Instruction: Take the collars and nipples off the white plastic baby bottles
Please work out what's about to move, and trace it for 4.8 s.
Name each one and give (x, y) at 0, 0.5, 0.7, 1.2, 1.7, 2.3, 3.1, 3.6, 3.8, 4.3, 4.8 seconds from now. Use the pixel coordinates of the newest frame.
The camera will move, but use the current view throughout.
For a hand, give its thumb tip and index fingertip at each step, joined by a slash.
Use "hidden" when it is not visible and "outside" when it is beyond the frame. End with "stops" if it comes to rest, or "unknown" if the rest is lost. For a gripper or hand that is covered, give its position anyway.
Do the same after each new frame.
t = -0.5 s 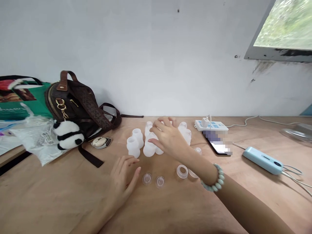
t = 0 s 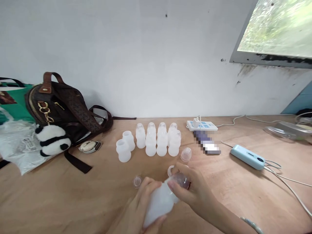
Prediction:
white baby bottle body: (158, 203) (142, 205) (147, 199) (158, 183) (153, 175) (141, 154) (138, 148) stops
translucent screw collar: (172, 187) (158, 184) (165, 183) (172, 175) (167, 170) (186, 156) (185, 158) (179, 164) (170, 173) (165, 191) (189, 161)
clear silicone nipple: hidden (163, 177) (170, 177) hidden hidden (193, 158) (193, 160) (186, 165) (178, 174) (176, 192) (130, 174)
clear dome bottle cap: (180, 182) (192, 148) (187, 152) stops
left hand: (162, 214)/(163, 186) (144, 216)/(144, 184) (154, 209)/(151, 181) (155, 187)/(161, 173) (148, 180)/(158, 170) (143, 158)/(141, 148) (124, 171)/(130, 168) (144, 162)/(147, 162) (163, 173)/(168, 178) (172, 187)/(169, 192) (129, 170)/(125, 179)
right hand: (164, 184)/(174, 190) (188, 147)/(191, 145) (189, 146)/(192, 142) (166, 168)/(174, 179) (165, 165)/(164, 169) (185, 161)/(185, 152) (184, 163)/(184, 153) (178, 169)/(180, 158) (172, 181)/(172, 174) (164, 202)/(163, 182) (190, 167)/(186, 156)

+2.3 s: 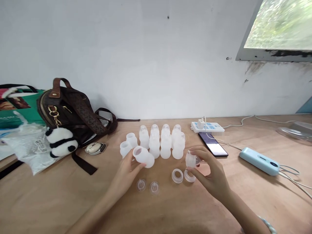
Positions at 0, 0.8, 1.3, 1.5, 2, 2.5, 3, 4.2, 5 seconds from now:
white baby bottle body: (144, 157) (141, 150) stops
white baby bottle body: (144, 139) (144, 139) (144, 139) (144, 139) (144, 139) (144, 139) (144, 139) (152, 195) (137, 192)
translucent screw collar: (191, 160) (190, 162) (183, 167) (174, 177) (170, 195) (194, 165) (183, 190) stops
translucent screw collar: hidden hidden hidden hidden hidden hidden hidden (175, 180) (155, 175)
clear silicone nipple: (198, 161) (197, 164) (190, 169) (181, 181) (179, 201) (133, 178) (134, 186) stops
clear dome bottle cap: hidden hidden hidden hidden hidden hidden hidden (184, 176) (195, 149)
left hand: (146, 161)/(144, 150) (127, 173)/(133, 170) (147, 165)/(150, 164) (166, 177)/(171, 182) (176, 193)/(173, 198) (132, 173)/(128, 182) (132, 174)/(130, 182) (161, 209)/(150, 178) (144, 197)/(144, 183)
right hand: (189, 165)/(189, 155) (188, 167)/(189, 156) (182, 174)/(185, 162) (176, 186)/(176, 179) (168, 209)/(167, 187) (195, 171)/(191, 159) (180, 184)/(180, 176) (179, 171)/(184, 183) (192, 150)/(194, 146)

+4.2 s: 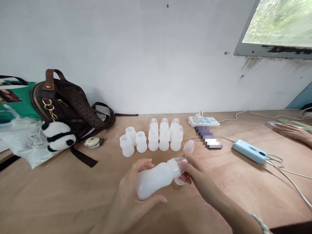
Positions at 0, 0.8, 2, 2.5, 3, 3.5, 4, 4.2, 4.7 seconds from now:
white baby bottle body: (154, 180) (139, 179) (152, 166) (135, 155) (138, 149) (140, 145) stops
translucent screw collar: (174, 168) (155, 165) (168, 158) (186, 146) (182, 160) (181, 166) (167, 177) (169, 194) (206, 160)
clear silicone nipple: hidden (160, 158) (175, 156) (189, 146) (189, 161) (189, 166) (174, 177) (178, 192) (166, 190)
clear dome bottle cap: (182, 164) (192, 141) (189, 143) stops
left hand: (161, 193)/(151, 167) (145, 183)/(145, 172) (158, 173)/(157, 160) (135, 149)/(146, 159) unknown
right hand: (178, 160)/(182, 171) (190, 142)/(192, 138) (169, 158)/(167, 156) (185, 154)/(184, 141) (183, 167)/(180, 155) (182, 171)/(181, 160) (175, 184)/(168, 180) (172, 205)/(168, 182) (204, 163)/(195, 163)

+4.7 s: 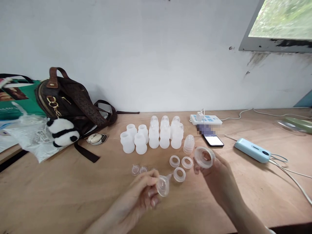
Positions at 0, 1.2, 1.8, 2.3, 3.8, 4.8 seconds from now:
white baby bottle body: (154, 139) (152, 139) (159, 175) (138, 182) (147, 184) (150, 142)
translucent screw collar: (204, 157) (193, 173) stops
translucent screw collar: hidden hidden (172, 162) (155, 163) (169, 169) (153, 140)
clear silicone nipple: (163, 185) (138, 166) hidden hidden hidden (138, 166)
clear silicone nipple: hidden hidden hidden (162, 156) (180, 169) hidden
clear dome bottle cap: hidden hidden (181, 158) (224, 120) (193, 146) (193, 146)
left hand: (162, 179)/(153, 188) (135, 161)/(141, 162) (166, 182)/(164, 163) (147, 182)/(150, 173) (153, 180)/(159, 179) (134, 157)/(133, 142)
right hand: (203, 160)/(194, 160) (154, 129)/(156, 124) (167, 157)/(174, 157) (213, 120)/(209, 124) (175, 170)/(167, 167) (148, 146)/(153, 144)

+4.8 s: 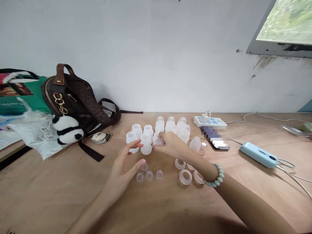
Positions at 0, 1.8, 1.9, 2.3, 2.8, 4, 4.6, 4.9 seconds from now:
white baby bottle body: (159, 127) (159, 127) (159, 127) (159, 127) (158, 125) (156, 178) (163, 176) (163, 183)
translucent screw collar: (160, 140) (173, 165) stops
translucent screw collar: hidden hidden hidden hidden (180, 117) (176, 163) (186, 166) (190, 172)
clear silicone nipple: hidden hidden hidden hidden hidden (185, 159) (194, 163) (194, 164)
clear dome bottle cap: hidden (161, 120) (161, 120) (161, 120) (190, 113) (205, 146) stops
left hand: (143, 157)/(141, 142) (136, 161)/(133, 170) (136, 161)/(135, 168) (132, 161)/(134, 161) (149, 160)/(132, 132) (160, 184)/(152, 169) (170, 183)/(160, 173) (161, 168)/(168, 192)
right hand: (155, 147)/(159, 144) (177, 170)/(169, 167) (177, 170)/(171, 167) (164, 120)/(163, 118) (185, 111)/(185, 117) (196, 153)/(191, 151) (181, 164)/(182, 169) (196, 172)/(181, 178)

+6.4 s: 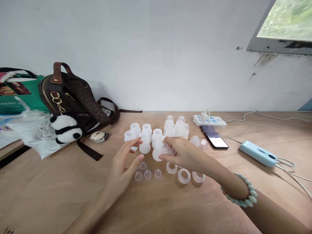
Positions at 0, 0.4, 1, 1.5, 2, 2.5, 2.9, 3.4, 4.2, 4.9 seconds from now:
white baby bottle body: (158, 151) (155, 140) (158, 140) stops
white baby bottle body: (170, 133) (170, 133) (170, 133) (170, 133) (170, 133) (170, 133) (168, 146) (153, 174) (164, 189) (150, 193)
translucent screw collar: (167, 151) (167, 156) (166, 167) (204, 156) (175, 182) stops
clear silicone nipple: (171, 151) (172, 157) (174, 170) (156, 173) (129, 174) (130, 175) stops
clear dome bottle cap: hidden hidden hidden hidden (170, 128) (177, 130) (188, 132) (172, 154) (191, 167) (210, 138)
left hand: (141, 152)/(142, 139) (138, 152)/(141, 142) (171, 163)/(173, 168) (164, 178)/(161, 183) (127, 170)/(124, 177) (126, 170)/(125, 172) (123, 159)/(122, 154) (159, 180)/(157, 158) (172, 200)/(167, 175) (159, 200)/(157, 182)
right hand: (159, 155)/(166, 153) (151, 144)/(156, 140) (165, 176)/(167, 173) (205, 161)/(195, 148) (175, 191)/(174, 183) (169, 130)/(168, 122) (180, 137)/(181, 130) (209, 124)/(209, 126) (181, 162)/(190, 176) (206, 136)/(208, 137)

